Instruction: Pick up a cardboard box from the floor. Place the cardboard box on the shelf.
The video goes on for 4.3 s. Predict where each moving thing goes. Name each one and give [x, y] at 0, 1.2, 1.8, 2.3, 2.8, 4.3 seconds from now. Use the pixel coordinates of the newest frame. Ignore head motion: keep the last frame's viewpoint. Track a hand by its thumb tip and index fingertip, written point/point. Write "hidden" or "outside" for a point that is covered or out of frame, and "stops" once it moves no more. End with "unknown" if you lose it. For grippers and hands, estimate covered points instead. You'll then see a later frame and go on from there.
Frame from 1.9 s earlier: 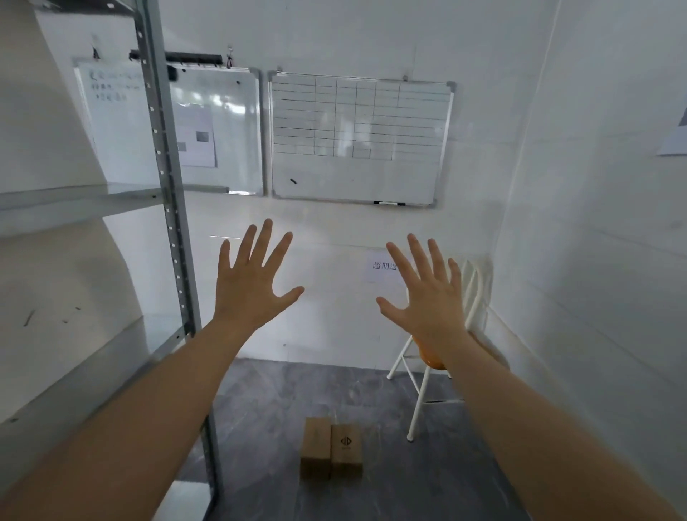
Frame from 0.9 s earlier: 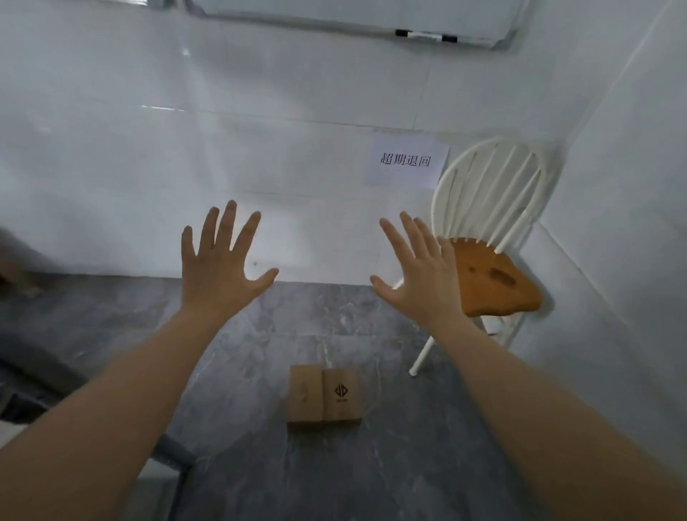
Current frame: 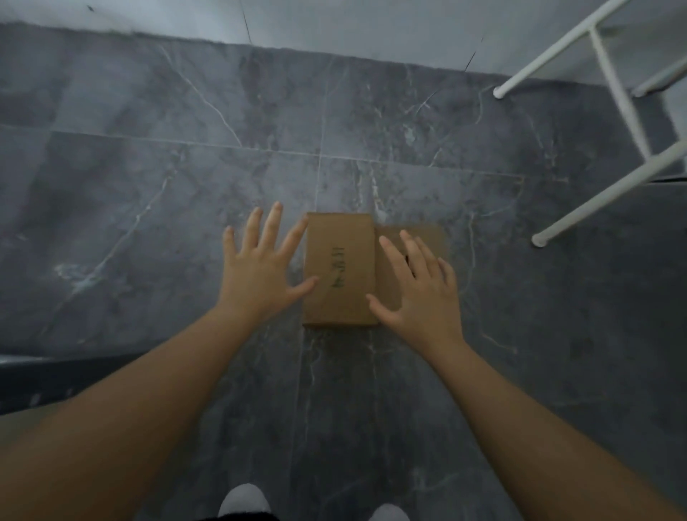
tall cardboard box with pink 泰安 note: [339, 269] outside hidden hidden hidden hidden

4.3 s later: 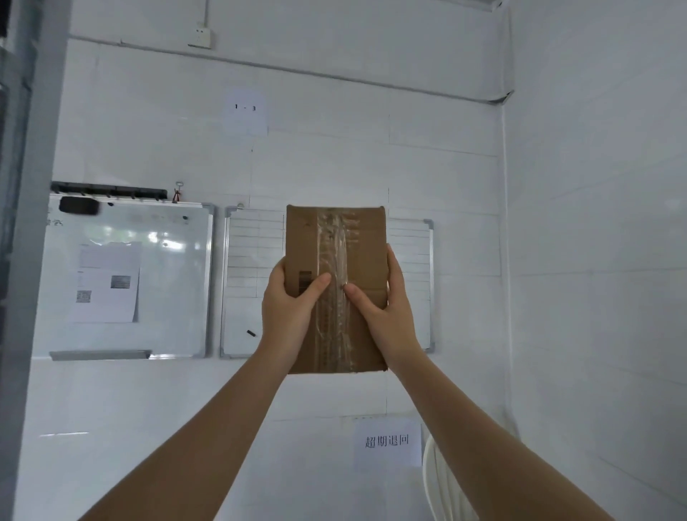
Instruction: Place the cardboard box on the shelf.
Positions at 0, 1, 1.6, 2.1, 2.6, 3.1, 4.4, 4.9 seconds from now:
tall cardboard box with pink 泰安 note: [337, 290] [346, 295] [383, 314] [367, 331] [346, 316] [149, 393] hidden hidden
left hand: [329, 273]/[302, 255] [359, 293]/[303, 250] [353, 281]/[343, 266] [339, 293]/[334, 277] [323, 283]/[315, 266] [93, 354]/[42, 310] unknown
right hand: [345, 284]/[384, 242] [380, 276]/[392, 271] [404, 292]/[409, 268] [395, 308]/[398, 285] [372, 293]/[374, 271] [212, 330]/[194, 294] unknown

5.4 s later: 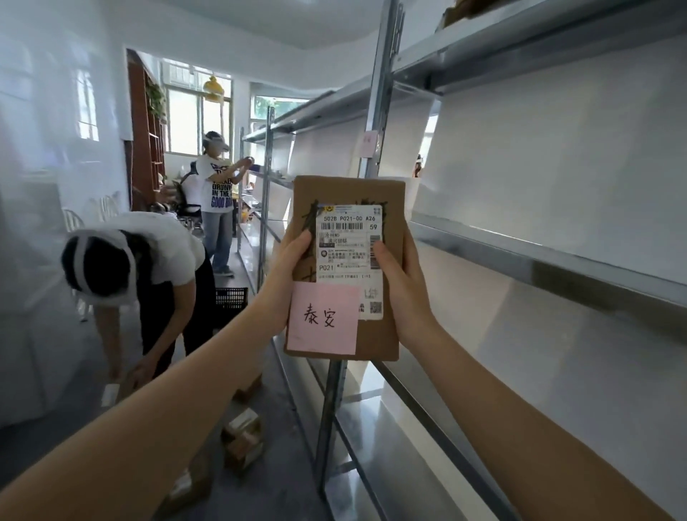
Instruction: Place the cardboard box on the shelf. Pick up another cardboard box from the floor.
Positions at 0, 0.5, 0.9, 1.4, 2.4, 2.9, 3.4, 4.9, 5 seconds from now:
tall cardboard box with pink 泰安 note: [346, 269] [321, 269] [342, 289] [363, 314] [375, 312] [380, 314] [397, 319] hidden hidden
left hand: [312, 237]/[327, 235] [302, 246]/[314, 244] [329, 267]/[335, 265] [355, 293]/[358, 292] [381, 296]/[385, 293] [381, 302]/[392, 297] [385, 318]/[398, 301] unknown
right hand: [372, 244]/[390, 218] [336, 254]/[356, 242] [354, 276]/[370, 270] [376, 303]/[390, 302] [382, 296]/[397, 295] [372, 326]/[385, 318] [412, 335]/[427, 319] unknown

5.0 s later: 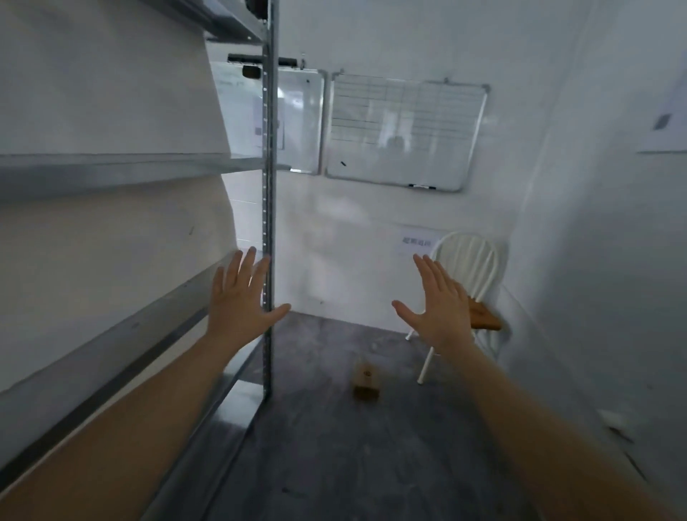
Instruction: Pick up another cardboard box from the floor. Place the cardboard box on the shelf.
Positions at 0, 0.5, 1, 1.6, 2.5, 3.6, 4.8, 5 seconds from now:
cardboard box with black diamond logo and 7786 label: [366, 381] [366, 381] [366, 381] [366, 381] [366, 381] [372, 342] [390, 146] [392, 146]
left hand: [287, 303]/[265, 252] [366, 246]/[359, 214] [379, 248]/[376, 224] [374, 248]/[369, 231] [364, 328]/[362, 317] [372, 338]/[363, 335] [388, 143]/[379, 132] [390, 143]/[382, 132]
right hand: [393, 296]/[418, 252] [437, 254]/[461, 228] [423, 250]/[439, 232] [400, 246]/[408, 232] [378, 328]/[385, 319] [372, 339]/[387, 331] [391, 149]/[411, 135] [394, 148]/[413, 135]

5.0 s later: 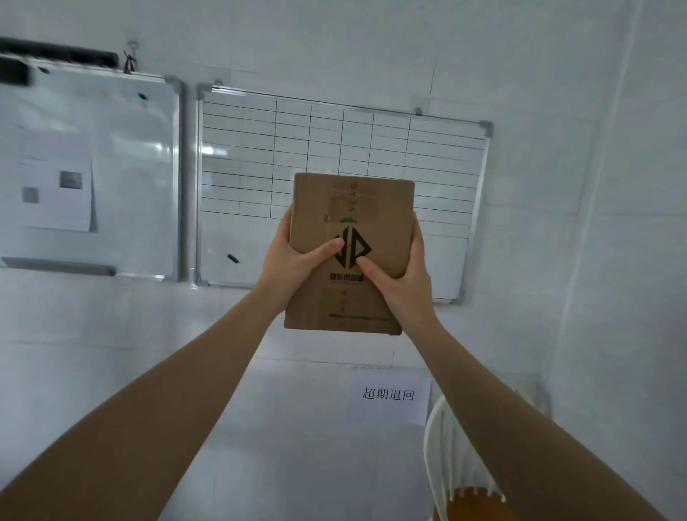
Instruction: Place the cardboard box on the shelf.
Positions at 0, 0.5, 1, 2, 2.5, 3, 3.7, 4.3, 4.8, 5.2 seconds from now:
cardboard box with black diamond logo and 7786 label: [350, 254] [379, 252] [399, 244] [364, 256] [360, 256] [356, 266] [361, 280] [344, 275] [355, 276] [254, 308]
left hand: [344, 242]/[312, 204] [373, 238]/[329, 200] [408, 239]/[362, 186] [372, 233]/[351, 209] [356, 233]/[341, 215] [392, 237]/[304, 212] [317, 239]/[311, 227] [290, 244]/[291, 224] [303, 253]/[289, 226] [158, 284]/[135, 237]
right hand: [357, 256]/[413, 212] [390, 254]/[447, 207] [400, 242]/[463, 205] [347, 255]/[404, 197] [401, 239]/[401, 209] [382, 252]/[388, 217] [389, 282]/[403, 255] [367, 278]/[393, 241] [385, 273]/[401, 238] [294, 292]/[305, 240]

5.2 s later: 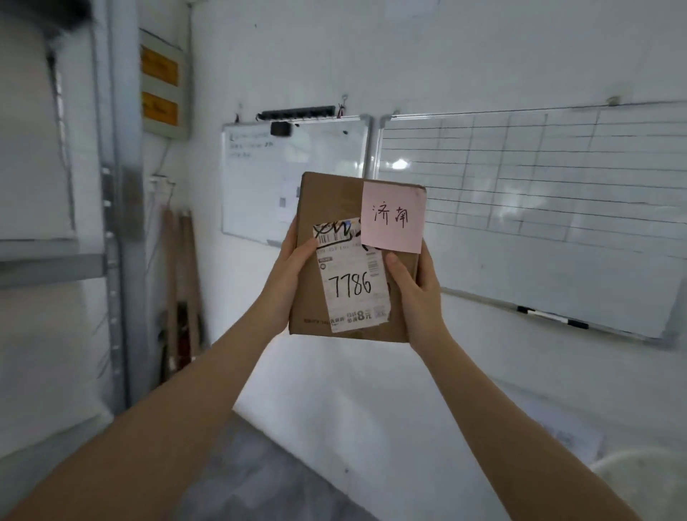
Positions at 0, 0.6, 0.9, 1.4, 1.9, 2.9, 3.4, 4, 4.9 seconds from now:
cardboard box with black diamond logo and 7786 label: [356, 258] outside hidden hidden hidden hidden hidden hidden hidden
left hand: [317, 239]/[314, 218] outside unknown
right hand: [386, 257]/[405, 228] outside/[24, 146] unknown

